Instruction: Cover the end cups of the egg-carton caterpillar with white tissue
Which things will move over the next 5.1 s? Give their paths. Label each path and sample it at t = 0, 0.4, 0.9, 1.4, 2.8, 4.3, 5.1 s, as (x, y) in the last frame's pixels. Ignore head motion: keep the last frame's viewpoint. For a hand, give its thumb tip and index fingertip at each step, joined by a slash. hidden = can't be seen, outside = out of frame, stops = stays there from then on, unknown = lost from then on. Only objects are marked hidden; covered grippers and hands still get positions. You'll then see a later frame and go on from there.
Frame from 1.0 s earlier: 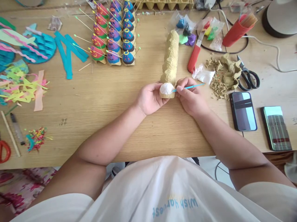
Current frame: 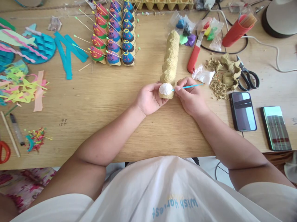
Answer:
thin blue craft tool: (187, 87) (189, 87) (188, 88) (189, 88) (190, 90) (187, 103) (194, 97)
right hand: (176, 84)/(181, 86) (179, 81)/(184, 86) (177, 84)/(183, 88) (178, 84)/(184, 88) (179, 87)/(179, 86) (170, 93)/(179, 93) (177, 89)/(185, 91)

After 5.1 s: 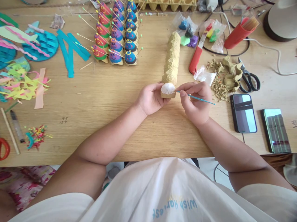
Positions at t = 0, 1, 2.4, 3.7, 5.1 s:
yellow egg-carton strip with white end: (172, 64) (171, 65) (169, 64) (175, 46) (175, 43)
thin blue craft tool: (196, 98) (190, 95) (190, 94) (195, 93) (192, 94)
left hand: (164, 81)/(169, 76) (165, 81)/(169, 75) (166, 81)/(171, 75) (174, 89)/(174, 74) (176, 87)/(174, 75)
right hand: (180, 89)/(187, 91) (175, 88)/(181, 90) (178, 83)/(181, 89) (180, 85)/(187, 86) (177, 90)/(187, 86)

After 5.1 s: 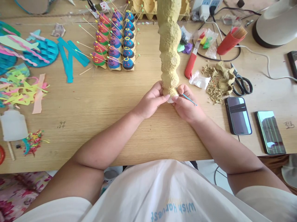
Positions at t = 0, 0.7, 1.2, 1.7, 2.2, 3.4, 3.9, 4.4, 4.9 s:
yellow egg-carton strip with white end: (170, 51) (171, 51) (171, 52) (168, 54) (171, 55) (165, 69) (167, 60) (168, 57) (167, 56)
thin blue craft tool: (187, 98) (190, 97) (189, 97) (194, 98) (197, 99) (196, 98) (196, 97) (196, 98) (192, 97)
left hand: (172, 92)/(170, 80) (174, 94)/(174, 83) (174, 94)/(174, 83) (171, 90)/(171, 81) (171, 91)/(171, 83) (167, 84)/(169, 81) (171, 88)/(173, 80) stops
right hand: (172, 94)/(182, 91) (175, 90)/(183, 91) (174, 90)/(182, 91) (176, 88)/(184, 90) (176, 87)/(184, 91) (177, 85)/(183, 90) (179, 83)/(182, 90) (178, 85)/(183, 90) (177, 85)/(183, 90)

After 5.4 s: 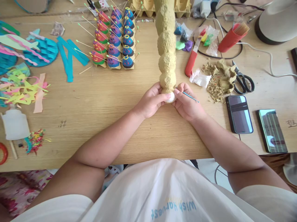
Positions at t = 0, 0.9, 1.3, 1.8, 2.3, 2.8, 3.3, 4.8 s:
yellow egg-carton strip with white end: (167, 53) (166, 54) (167, 56) (167, 66) (166, 66) (166, 66) (165, 65) (169, 64)
thin blue craft tool: (189, 96) (189, 96) (191, 95) (195, 95) (187, 95) (189, 98) (191, 96) (193, 97)
left hand: (173, 92)/(172, 84) (173, 86)/(171, 83) (174, 90)/(173, 82) (175, 89)/(173, 80) (172, 86)/(170, 79) (171, 83)/(170, 78) (172, 84)/(170, 74) (171, 82)/(167, 70)
right hand: (175, 85)/(182, 90) (175, 85)/(183, 89) (176, 83)/(183, 88) (180, 79)/(182, 87) (173, 88)/(181, 89) (171, 91)/(183, 90) (177, 86)/(185, 89) (180, 82)/(186, 89)

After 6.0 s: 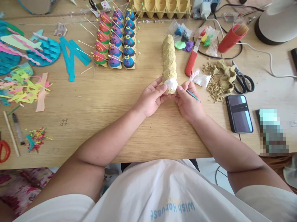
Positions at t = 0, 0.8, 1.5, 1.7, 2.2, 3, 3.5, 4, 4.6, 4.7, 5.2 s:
thin blue craft tool: (192, 95) (184, 97) (195, 85) (186, 93) (183, 97) (185, 97) (186, 97) (189, 96) (188, 98) (188, 98) (209, 82)
small clear bag of white material: (200, 78) (200, 78) (193, 79) (180, 81) (173, 88) (175, 87) (176, 88) (177, 90) (176, 91) (175, 91) (202, 72)
left hand: (170, 79)/(168, 70) (166, 91)/(166, 81) (169, 86)/(168, 78) (170, 86)/(166, 81) (169, 85)/(162, 84) (168, 85)/(169, 86) (171, 87)/(173, 86) (174, 90)/(173, 87) (174, 91)/(173, 87) (174, 91)/(172, 88) (161, 80)/(161, 79)
right hand: (178, 81)/(185, 88) (176, 88)/(181, 85) (189, 77)/(196, 73) (178, 86)/(183, 82) (172, 94)/(176, 88) (173, 92)/(178, 86) (172, 92)/(179, 87) (175, 91)/(180, 83) (175, 92)/(179, 85) (175, 91)/(179, 85) (201, 71)/(204, 72)

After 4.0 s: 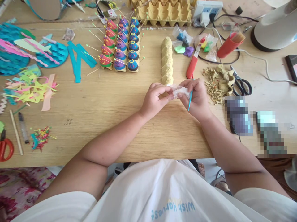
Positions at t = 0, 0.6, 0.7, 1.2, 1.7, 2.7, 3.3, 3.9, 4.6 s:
thin blue craft tool: (191, 97) (190, 99) (190, 99) (209, 85) (190, 97) (195, 104) (198, 101) (202, 104) (191, 101)
small clear bag of white material: (180, 92) (179, 92) (178, 92) (203, 75) (204, 84) stops
small pinch of white material: hidden hidden hidden (164, 82) (169, 87) (178, 97) (182, 94) (183, 97) (175, 94)
left hand: (176, 92)/(175, 89) (176, 93)/(175, 89) (176, 93)/(174, 90) (164, 82)/(164, 81) (155, 83)/(172, 82) (178, 94)/(177, 90) (178, 94)/(175, 84) (181, 100)/(179, 88) (175, 92)/(176, 89)
right hand: (178, 93)/(182, 85) (178, 93)/(181, 87) (177, 93)/(181, 87) (202, 74)/(204, 75) (180, 88)/(185, 86) (182, 92)/(179, 103) (186, 86)/(181, 98) (187, 84)/(182, 101) (177, 90)/(176, 98)

